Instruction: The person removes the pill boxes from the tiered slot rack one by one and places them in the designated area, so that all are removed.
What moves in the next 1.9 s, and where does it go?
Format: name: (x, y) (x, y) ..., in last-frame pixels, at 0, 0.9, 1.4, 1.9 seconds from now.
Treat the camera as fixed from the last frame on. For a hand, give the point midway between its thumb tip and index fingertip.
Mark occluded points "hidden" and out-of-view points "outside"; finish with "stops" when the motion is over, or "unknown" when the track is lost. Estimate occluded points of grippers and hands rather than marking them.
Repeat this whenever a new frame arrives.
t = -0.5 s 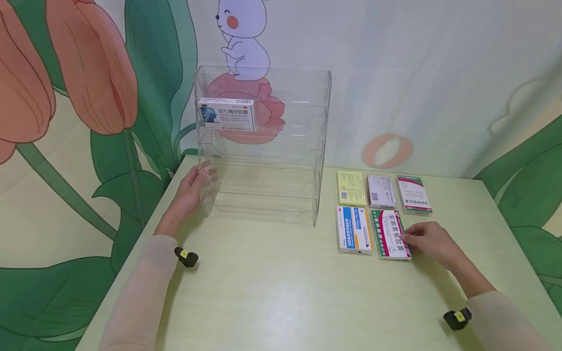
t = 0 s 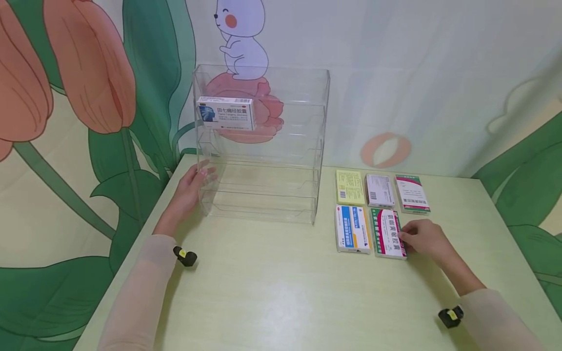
right hand: (390, 231) (309, 164) (252, 132) (227, 124)

